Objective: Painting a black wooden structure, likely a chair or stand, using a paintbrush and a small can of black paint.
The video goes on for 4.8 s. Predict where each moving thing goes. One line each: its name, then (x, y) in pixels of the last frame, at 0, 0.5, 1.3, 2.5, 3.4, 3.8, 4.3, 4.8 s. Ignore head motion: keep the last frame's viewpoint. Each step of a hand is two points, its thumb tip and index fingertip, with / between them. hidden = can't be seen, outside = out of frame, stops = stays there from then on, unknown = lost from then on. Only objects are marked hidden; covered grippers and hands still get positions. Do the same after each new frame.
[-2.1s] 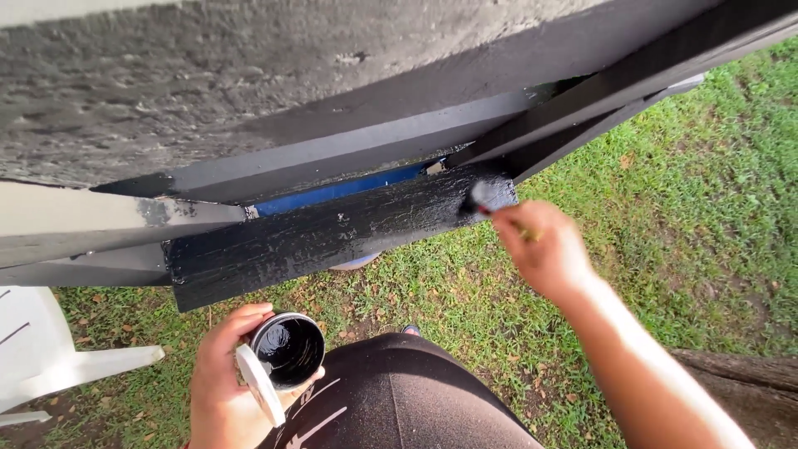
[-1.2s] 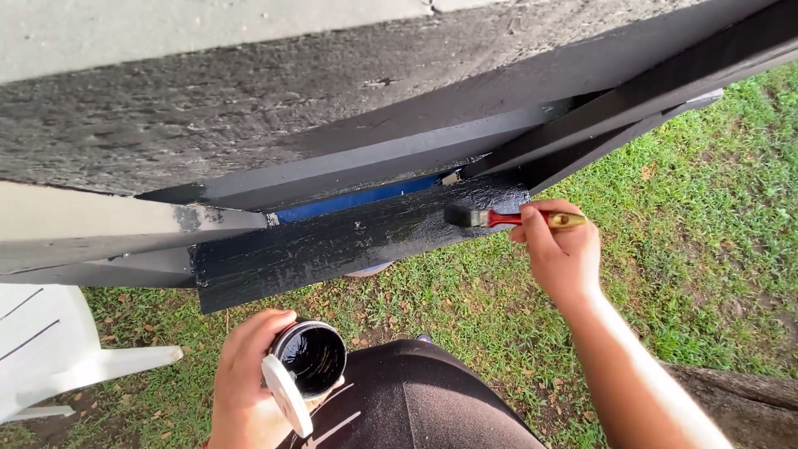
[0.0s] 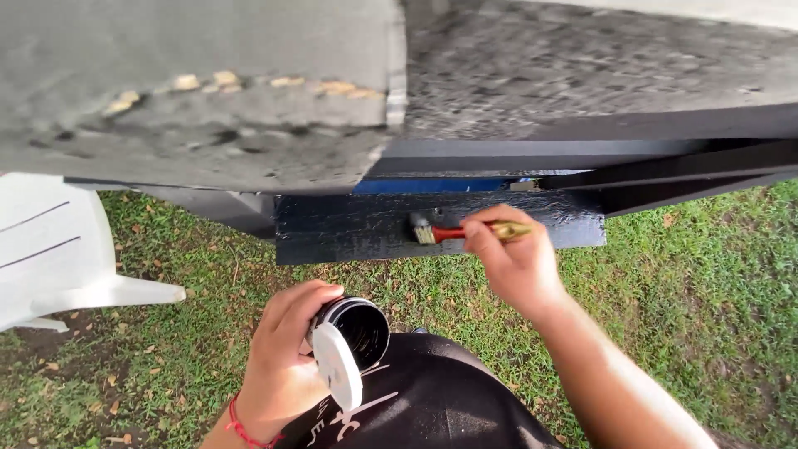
red-handled paintbrush: (459, 233) (505, 218) (485, 241) (348, 285) (435, 292) (413, 289) (339, 290) (510, 264)
small black paint can with white flip lid: (349, 334) (328, 330) (266, 339) (204, 323) (189, 316) (196, 317) (192, 319) (176, 321)
left hand: (339, 340)/(335, 294) (325, 344)/(312, 290) (291, 371)/(251, 295) (215, 361)/(202, 275) (204, 359)/(190, 269) (203, 338)/(194, 269) (203, 347)/(190, 271) (185, 344)/(176, 276)
right hand: (471, 230)/(464, 231) (524, 204)/(521, 211) (493, 249)/(492, 241) (360, 291)/(348, 289) (446, 288)/(438, 298) (422, 292)/(411, 300) (350, 291)/(347, 296) (515, 269)/(512, 275)

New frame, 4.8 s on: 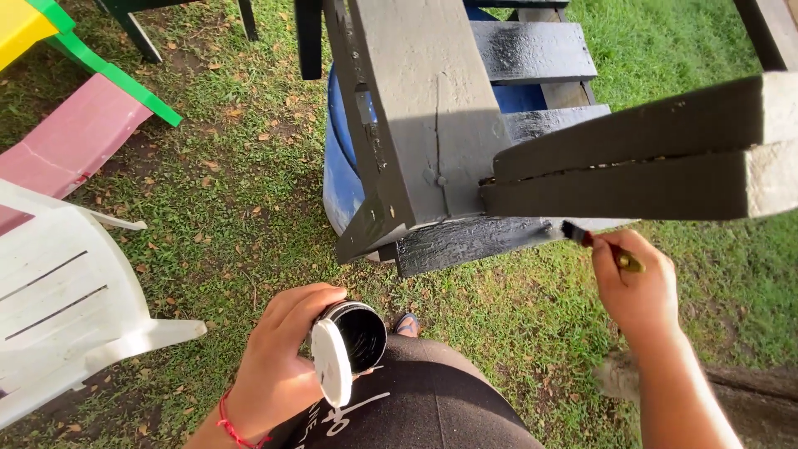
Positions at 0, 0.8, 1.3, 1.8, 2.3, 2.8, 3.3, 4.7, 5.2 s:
red-handled paintbrush: (596, 243) (542, 229) (506, 246) (493, 256) (655, 252) (585, 241) (670, 229) (565, 269) (605, 303)
small black paint can with white flip lid: (349, 337) (349, 334) (359, 328) (363, 324) (367, 339) (391, 337) (454, 331) (449, 333) (523, 321)
left hand: (357, 356)/(343, 297) (369, 371)/(340, 296) (371, 357)/(350, 289) (375, 358)/(359, 284) (378, 377)/(364, 295) (395, 369)/(392, 291) (474, 359)/(448, 291) (469, 362)/(449, 291) (542, 357)/(523, 273)
right hand: (603, 247)/(597, 252) (558, 233)/(545, 243) (514, 247)/(505, 257) (506, 255)/(517, 277) (642, 251)/(649, 266) (581, 238)/(588, 260) (680, 227)/(670, 231) (573, 279)/(564, 275) unknown

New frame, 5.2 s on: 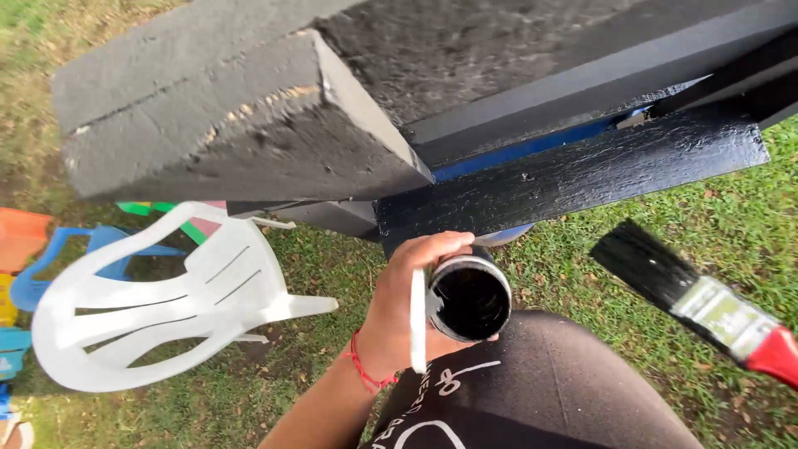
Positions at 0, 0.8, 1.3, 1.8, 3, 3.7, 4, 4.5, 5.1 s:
red-handled paintbrush: (619, 280) (684, 431) (615, 423) (644, 444) (695, 398) (584, 395) (601, 383) (659, 409) (680, 346)
small black paint can with white flip lid: (468, 297) (537, 358) (555, 384) (539, 366) (537, 298) (532, 310) (523, 304) (539, 302) (561, 296)
left hand: (496, 340)/(466, 243) (525, 420)/(555, 287) (535, 445)/(573, 337) (528, 433)/(546, 302) (533, 332)/(543, 239) (531, 306)/(531, 262) (521, 296)/(522, 257) (545, 321)/(536, 254) (553, 284)/(568, 254)

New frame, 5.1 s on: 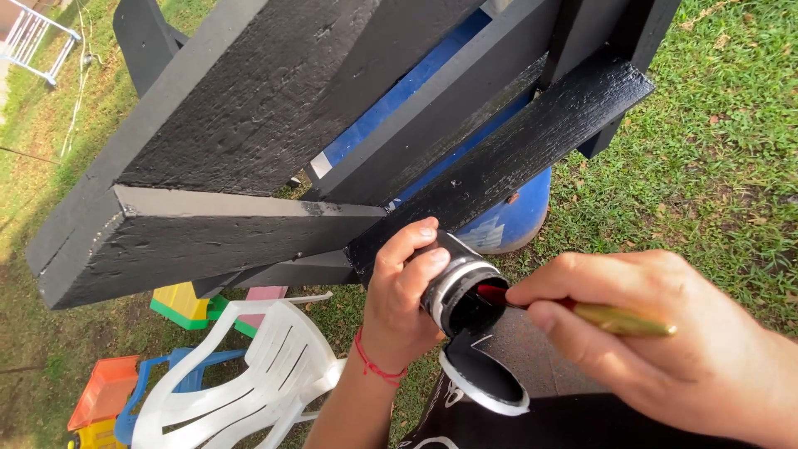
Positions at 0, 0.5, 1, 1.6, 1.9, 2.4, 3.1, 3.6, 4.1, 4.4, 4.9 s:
red-handled paintbrush: (524, 303) (626, 266) (555, 190) (526, 179) (567, 135) (527, 168) (659, 69) (596, 118) (669, 103) (672, 128) (469, 224)
small black paint can with white flip lid: (463, 291) (438, 267) (401, 332) (422, 356) (419, 353) (414, 347) (422, 348) (433, 348) (440, 345) (449, 338) (421, 349)
left hand: (466, 282)/(440, 256) (445, 263)/(415, 232) (432, 336)/(381, 297) (405, 386)/(404, 321) (423, 389)/(400, 321) (431, 358)/(396, 315) (435, 362)/(403, 318) (442, 361)/(412, 315) (443, 353)/(418, 311) (448, 345)/(431, 304) (426, 363)/(397, 320)
right hand: (536, 317)/(510, 302) (734, 242)/(682, 236) (583, 177)/(575, 188) (534, 166)/(539, 175) (569, 133)/(582, 136) (529, 159)/(538, 165) (663, 58)/(671, 63) (606, 94)/(610, 113) (699, 112)/(690, 114) (702, 133)/(701, 137) (472, 217)/(483, 229)

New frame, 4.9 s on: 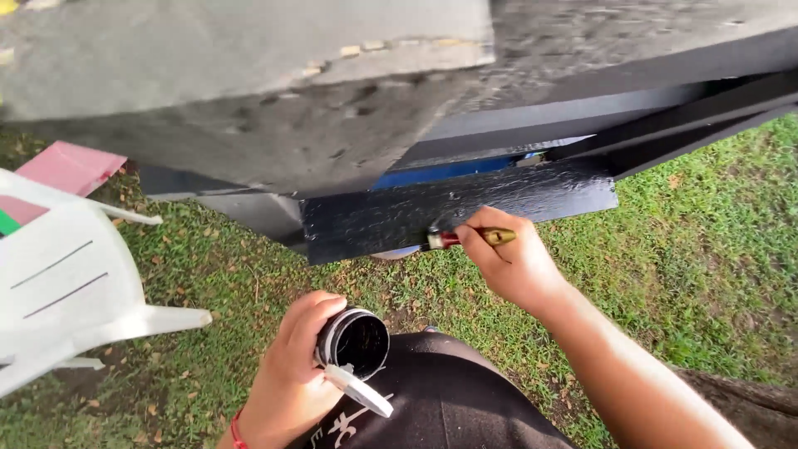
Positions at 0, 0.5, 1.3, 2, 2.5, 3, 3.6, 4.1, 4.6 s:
red-handled paintbrush: (456, 238) (530, 240) (511, 206) (493, 217) (432, 223) (499, 225) (337, 236) (396, 221) (394, 204)
small black paint can with white flip lid: (352, 343) (332, 342) (333, 350) (316, 356) (305, 366) (296, 369) (285, 373) (278, 378) (271, 381)
left hand: (347, 358)/(339, 303) (333, 362)/(317, 304) (339, 370)/(318, 309) (320, 376)/(298, 323) (317, 380)/(284, 332) (307, 384)/(274, 336) (294, 396)/(257, 344) (287, 397)/(254, 347) (278, 413)/(247, 355)
right hand: (463, 233)/(467, 250) (548, 237)/(543, 249) (513, 204)/(514, 211) (497, 209)/(502, 225) (439, 209)/(434, 219) (504, 235)/(494, 232) (348, 249)/(336, 237) (412, 234)/(398, 221) (400, 211)/(395, 193)

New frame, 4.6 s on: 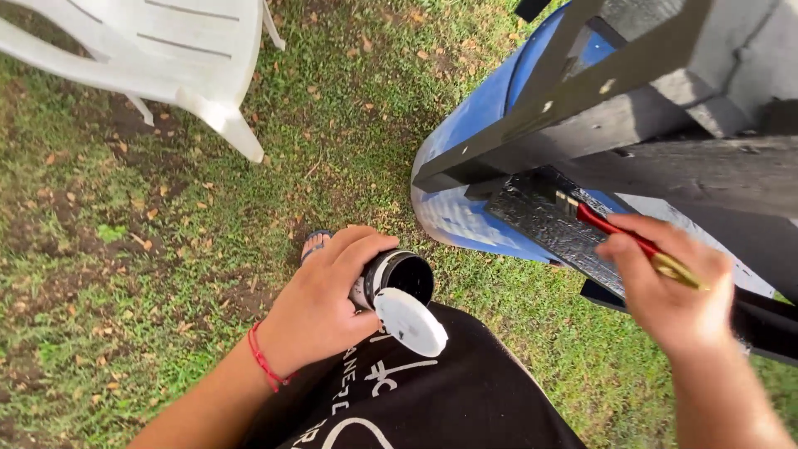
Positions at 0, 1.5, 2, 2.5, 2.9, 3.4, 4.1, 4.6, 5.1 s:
red-handled paintbrush: (608, 228) (613, 329) (644, 412) (615, 346) (591, 248) (702, 302) (652, 349) (580, 306) (574, 344)
small black paint can with white flip lid: (394, 281) (360, 223) (469, 258) (406, 244) (335, 192) (421, 247) (444, 254) (478, 280) (491, 276)
left hand: (377, 309)/(394, 245) (377, 269)/(353, 193) (483, 315)/(471, 208) (415, 275)/(437, 211) (360, 243)/(344, 158) (430, 294)/(438, 223) (447, 300)/(465, 239) (487, 325)/(500, 257) (498, 320)/(512, 249)
right hand: (612, 238)/(618, 220) (620, 361)/(614, 343) (652, 448)/(640, 429) (623, 365)/(604, 343) (601, 258)/(581, 245) (722, 307)/(703, 298) (651, 365)/(645, 351) (572, 315)/(575, 302) (564, 371)/(572, 358)

